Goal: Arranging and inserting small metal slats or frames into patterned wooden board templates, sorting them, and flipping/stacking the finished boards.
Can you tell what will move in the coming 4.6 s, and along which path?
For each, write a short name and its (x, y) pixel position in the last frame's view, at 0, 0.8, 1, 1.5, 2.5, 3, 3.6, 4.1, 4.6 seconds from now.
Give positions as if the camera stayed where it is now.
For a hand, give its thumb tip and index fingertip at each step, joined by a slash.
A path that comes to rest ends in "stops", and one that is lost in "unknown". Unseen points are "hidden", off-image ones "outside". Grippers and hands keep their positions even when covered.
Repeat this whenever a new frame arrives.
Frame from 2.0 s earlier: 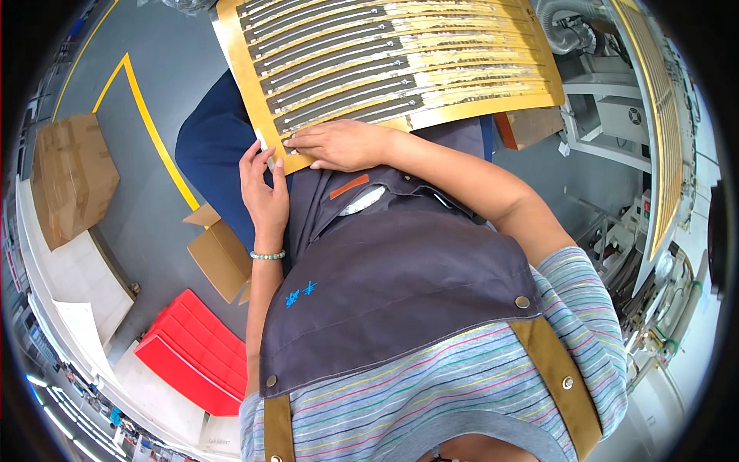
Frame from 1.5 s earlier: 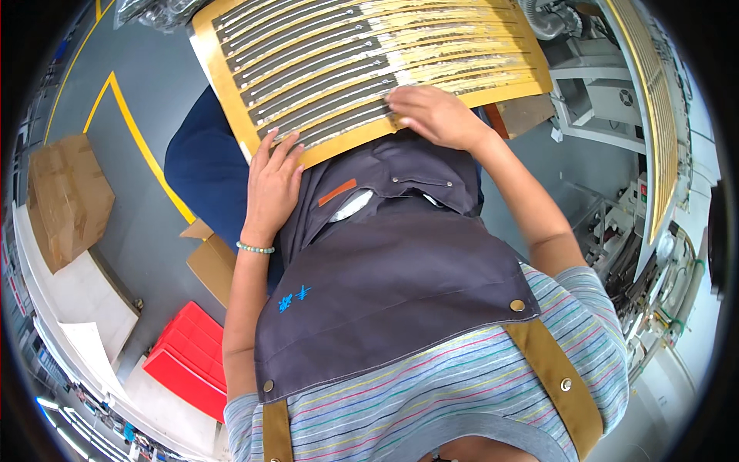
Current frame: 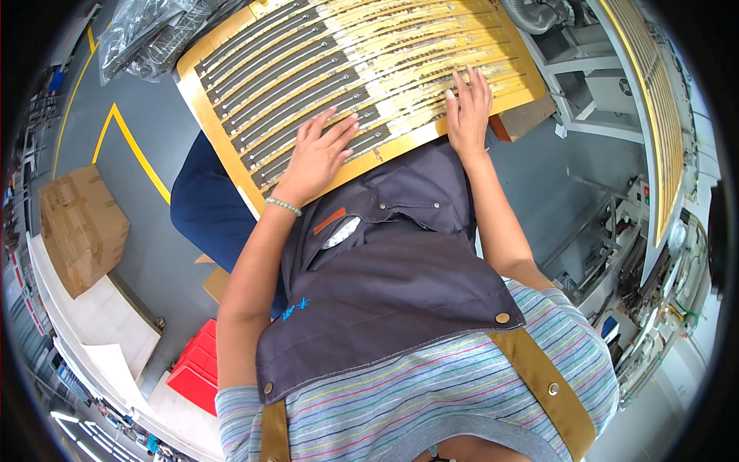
left hand: (350, 152)/(357, 126) (340, 132)/(347, 108) (365, 121)/(373, 98) (334, 112)/(339, 89) (323, 73)/(328, 54) (337, 64)/(344, 44) (322, 51)/(327, 33) (288, 46)/(292, 31) (315, 34)/(315, 17)
right hand: (448, 94)/(453, 74) (433, 80)/(444, 62) (434, 81)/(443, 62) (433, 82)/(443, 62) (438, 84)/(447, 65) stops

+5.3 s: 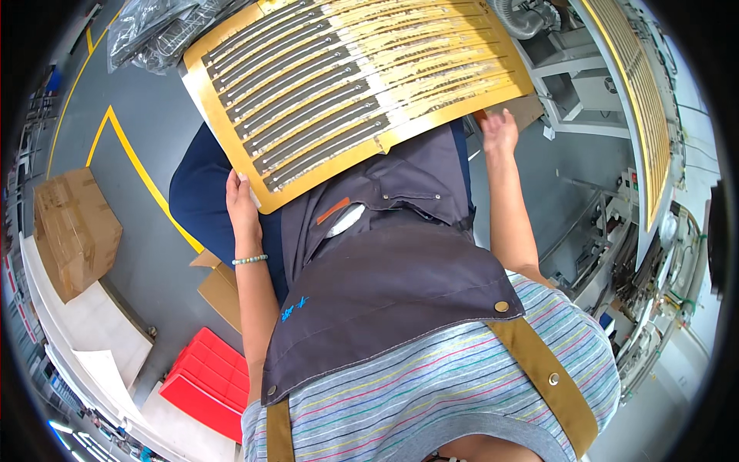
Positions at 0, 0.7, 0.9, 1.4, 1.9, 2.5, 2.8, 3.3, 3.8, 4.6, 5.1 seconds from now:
yellow slotted template board with hinges: (360, 79) (362, 89) (378, 89) (561, 68) (628, 143) (638, 146) (644, 149) (654, 149) (664, 138) (638, 100) (633, 91)
yellow slotted template board with handwritten marks: (639, 95) (639, 95) (639, 95) (639, 95) (639, 95) (639, 95) (638, 32) outside (498, 68) (353, 101) (414, 63)
bunch of dark zipper strips: hidden (624, 22) (624, 22) hidden hidden hidden hidden outside (446, 10) (245, 138) (307, 82)
left hand: (244, 173)/(242, 163) (178, 200)/(184, 192) (196, 247)/(203, 232) (145, 68)/(194, 35) (583, 9)/(578, 21) (583, 6)/(589, 8) (564, 1)/(569, 2) (528, 19)/(531, 18) (382, 141)/(386, 111) (275, 200)/(271, 183) (286, 183)/(289, 173)
right hand: (510, 106)/(512, 110) (483, 143)/(474, 122) (510, 171)/(503, 130) (609, 243)/(616, 209) (615, 225)/(616, 206) (628, 213)/(639, 182) (631, 216)/(643, 185) (642, 224)/(652, 193) (664, 265)/(682, 230) (638, 144)/(642, 111) (484, 64)/(481, 46)

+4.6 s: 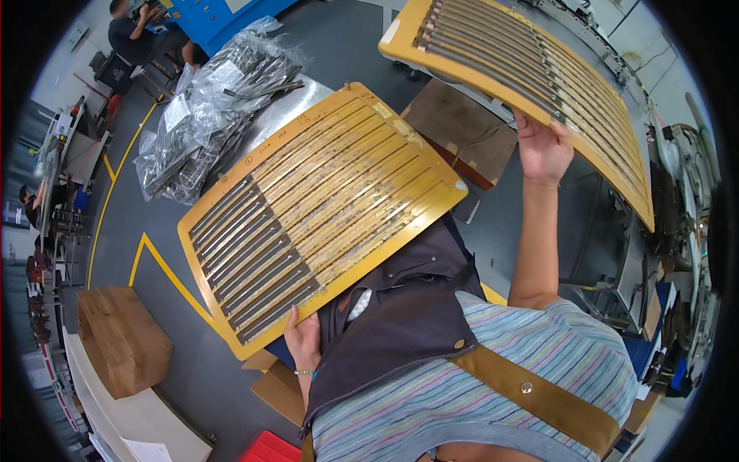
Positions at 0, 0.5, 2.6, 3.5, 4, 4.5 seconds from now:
yellow slotted template board with hinges: (543, 81) (540, 75) (543, 84) (550, 57) (550, 58) (539, 62)
yellow slotted template board with handwritten marks: (318, 219) (334, 182) (334, 182) (334, 182) (334, 182) (314, 178)
bunch of dark zipper strips: (248, 263) (263, 225) stops
left hand: (290, 306)/(286, 293) (289, 291)/(291, 283) (376, 160)/(372, 124) (483, 54)/(478, 31) (384, 203)/(386, 176) (238, 285)/(230, 283)
right hand: (557, 124)/(547, 89) (410, 144)/(404, 128) (596, 165)/(610, 160) (589, 133)/(605, 110) (591, 134)/(607, 113) (437, 130)/(433, 105)

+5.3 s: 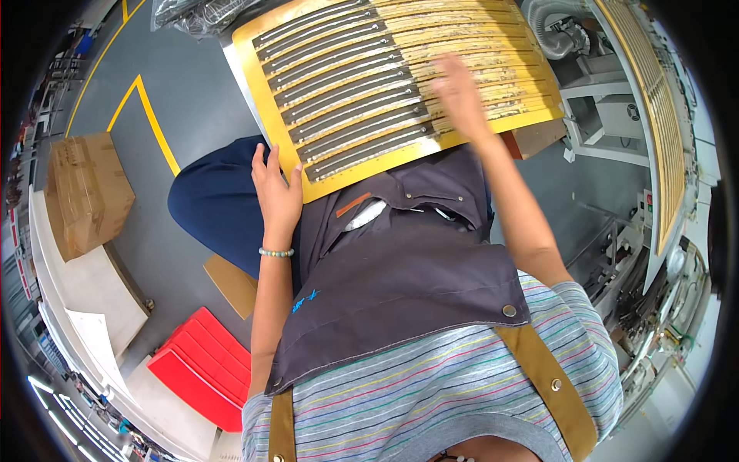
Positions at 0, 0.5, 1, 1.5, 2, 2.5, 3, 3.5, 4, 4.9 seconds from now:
bunch of dark zipper strips: (341, 90) (349, 72) (349, 72) (349, 72) (349, 72) (349, 69) (323, 122) (315, 90) (307, 70) (306, 58)
left hand: (294, 165)/(271, 147) (312, 180)/(304, 169) (318, 174)/(313, 174) (311, 160)/(301, 146) (302, 162)/(299, 156) (299, 147)/(291, 139) (296, 139)/(292, 137) (294, 122)/(285, 120) (286, 103)/(279, 100) (288, 79)/(286, 79)
right hand: (433, 84)/(439, 60) (476, 52)/(459, 42) (327, 175)/(318, 165) (322, 153)/(310, 139) (327, 160)/(312, 144) (348, 80)/(341, 70) (318, 141)/(301, 114) (315, 99)/(311, 85) (298, 87)/(297, 79) (307, 77)/(293, 68)

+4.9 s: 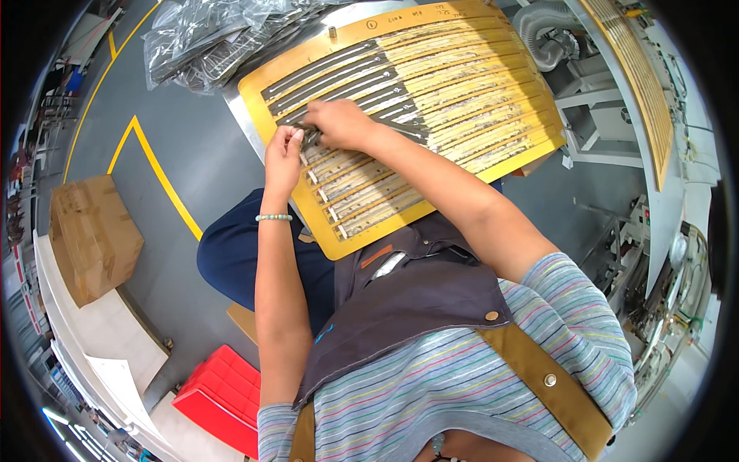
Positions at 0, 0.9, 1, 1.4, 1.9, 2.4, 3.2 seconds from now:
bunch of dark zipper strips: (329, 127) (329, 105) (328, 106) (341, 76) (323, 91) (283, 80) (302, 307)
left hand: (305, 138)/(303, 137) (277, 115)/(270, 109) (277, 114)/(272, 109) (273, 102)/(266, 98) (268, 97)/(262, 96) (276, 117)/(346, 117) (313, 318)/(312, 320)
right hand: (323, 136)/(309, 125) (307, 108)/(294, 95) (305, 110)/(291, 96) (307, 72)/(313, 66) (301, 99)/(287, 76) (259, 85)/(245, 79) (372, 159)/(354, 145)

